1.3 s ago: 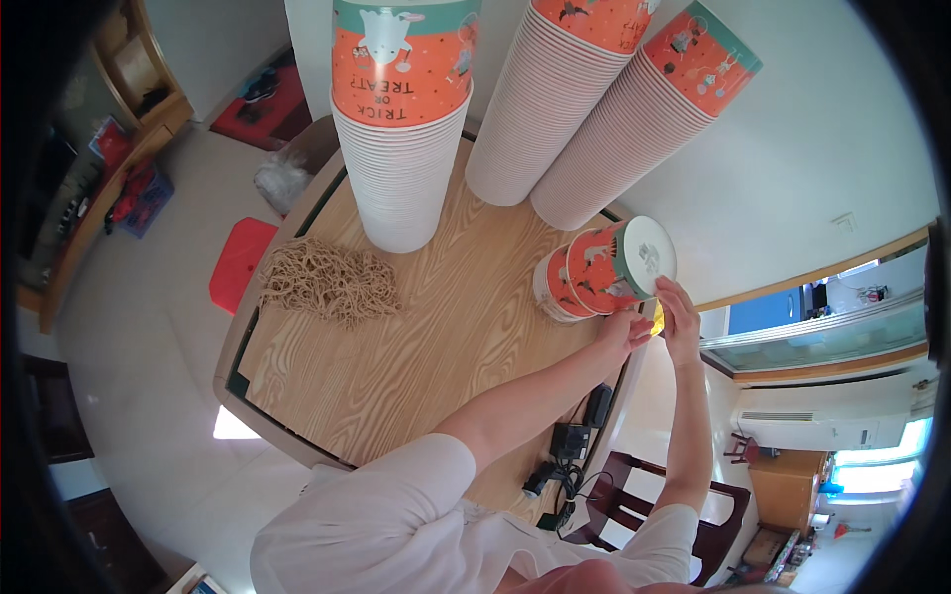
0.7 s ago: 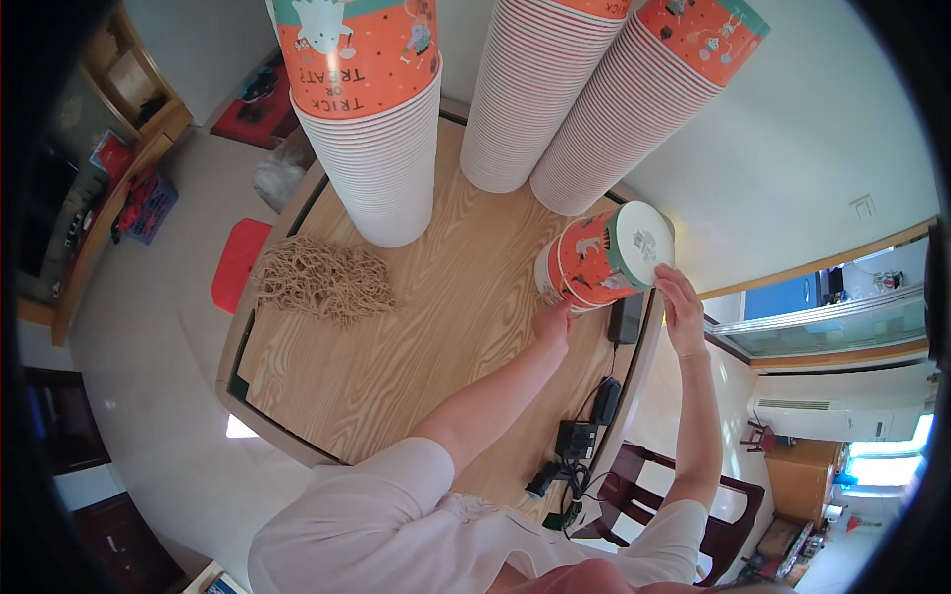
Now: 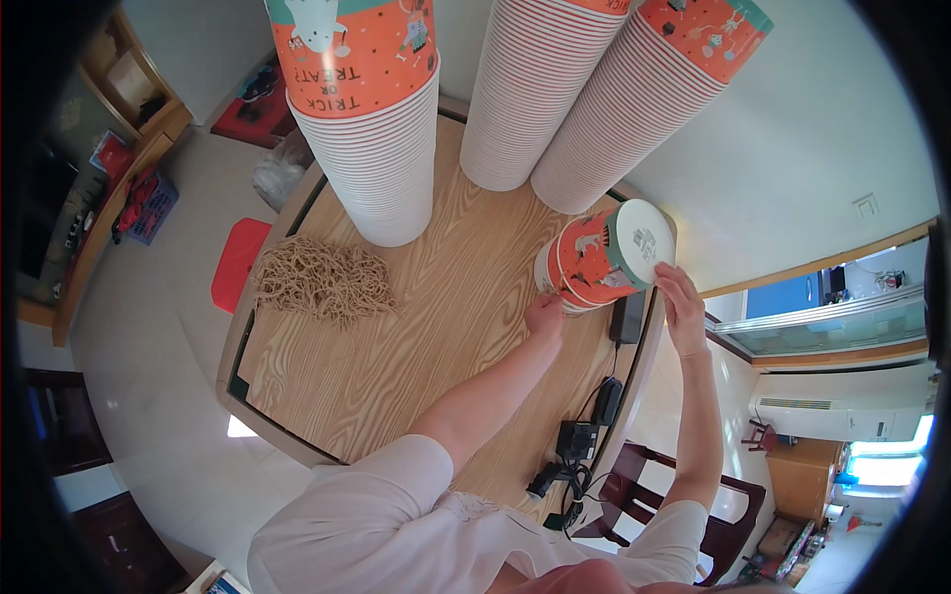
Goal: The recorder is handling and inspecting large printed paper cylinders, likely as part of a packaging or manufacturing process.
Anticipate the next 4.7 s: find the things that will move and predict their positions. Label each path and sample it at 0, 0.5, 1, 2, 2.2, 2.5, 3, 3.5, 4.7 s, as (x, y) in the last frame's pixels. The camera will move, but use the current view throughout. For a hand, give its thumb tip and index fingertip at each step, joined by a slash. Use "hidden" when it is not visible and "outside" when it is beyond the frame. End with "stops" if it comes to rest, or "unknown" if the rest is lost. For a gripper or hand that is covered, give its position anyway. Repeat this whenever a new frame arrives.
orange and green Halloween paper bucket: (357, 49) (357, 49) (357, 49) (357, 49) (357, 49) (357, 49) (364, 23) (362, 13) (389, 425)
left hand: (560, 298)/(561, 303) (559, 296)/(560, 300) (546, 305)/(538, 297) (443, 291)/(444, 289) (373, 226)/(373, 221) (310, 101)/(314, 97) (317, 79)/(321, 82) (311, 69)/(316, 75) (350, 380)/(355, 374)
right hand: (669, 293)/(665, 283) (666, 296)/(656, 282) (659, 300)/(647, 283) (644, 284)/(637, 265) (619, 241)/(614, 222) (513, 138)/(507, 119) (459, 87)/(458, 96) (466, 72)/(464, 82) (460, 387)/(454, 378)

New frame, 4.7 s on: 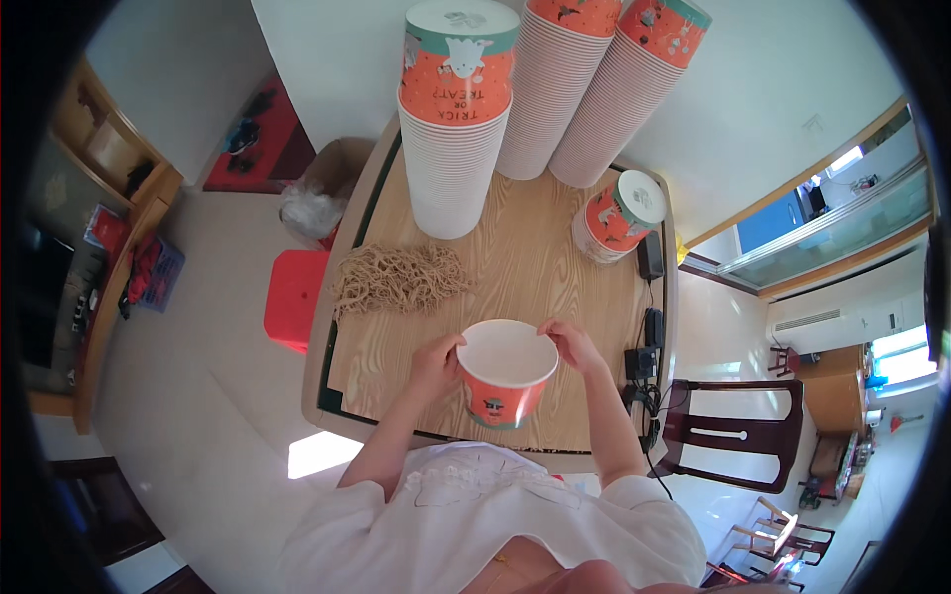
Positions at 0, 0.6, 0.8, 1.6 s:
left hand: (456, 350)/(461, 344) (419, 297)/(418, 297) (410, 279)/(408, 286) (393, 240)/(388, 252)
right hand: (548, 332)/(540, 326) (553, 357)/(551, 336) (553, 364)/(551, 345) (561, 351)/(560, 336)

